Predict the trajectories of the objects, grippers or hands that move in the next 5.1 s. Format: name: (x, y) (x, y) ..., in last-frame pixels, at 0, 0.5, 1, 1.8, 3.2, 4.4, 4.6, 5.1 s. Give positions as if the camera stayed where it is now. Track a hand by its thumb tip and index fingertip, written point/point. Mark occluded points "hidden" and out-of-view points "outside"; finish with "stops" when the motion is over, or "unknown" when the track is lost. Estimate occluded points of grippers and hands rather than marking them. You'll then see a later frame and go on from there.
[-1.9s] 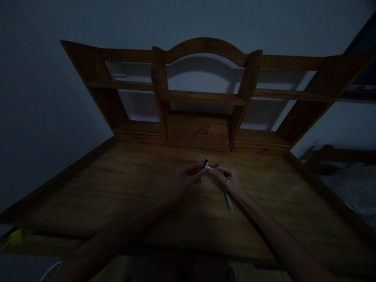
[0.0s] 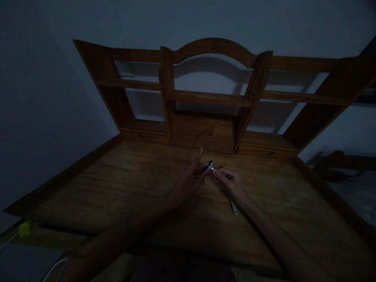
left hand: (208, 173)/(202, 150) (207, 172)/(202, 151) (208, 173)/(205, 152) (207, 168)/(208, 164) (208, 171)/(212, 170) (211, 176)/(210, 169) (211, 175)/(212, 167) (209, 170)/(210, 165)
right hand: (215, 172)/(215, 181) (214, 174)/(211, 178) (215, 175)/(211, 179) (215, 179)/(212, 179) (218, 174)/(216, 183) (219, 177)/(223, 189) (218, 176)/(222, 187) (217, 182)/(209, 181)

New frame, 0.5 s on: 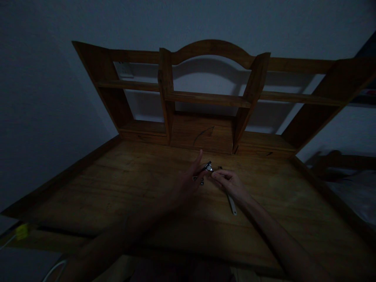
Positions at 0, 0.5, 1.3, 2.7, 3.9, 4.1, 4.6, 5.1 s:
left hand: (206, 173)/(201, 152) (207, 174)/(204, 152) (206, 169)/(207, 165) (207, 172)/(211, 170) (210, 176)/(210, 170) (210, 175)/(211, 168) (208, 170)/(209, 165) (208, 171)/(210, 171)
right hand: (213, 175)/(210, 179) (214, 175)/(210, 179) (214, 179)/(211, 180) (217, 174)/(216, 183) (218, 178)/(222, 190) (217, 176)/(222, 188) (216, 182)/(209, 181) (215, 179)/(215, 178)

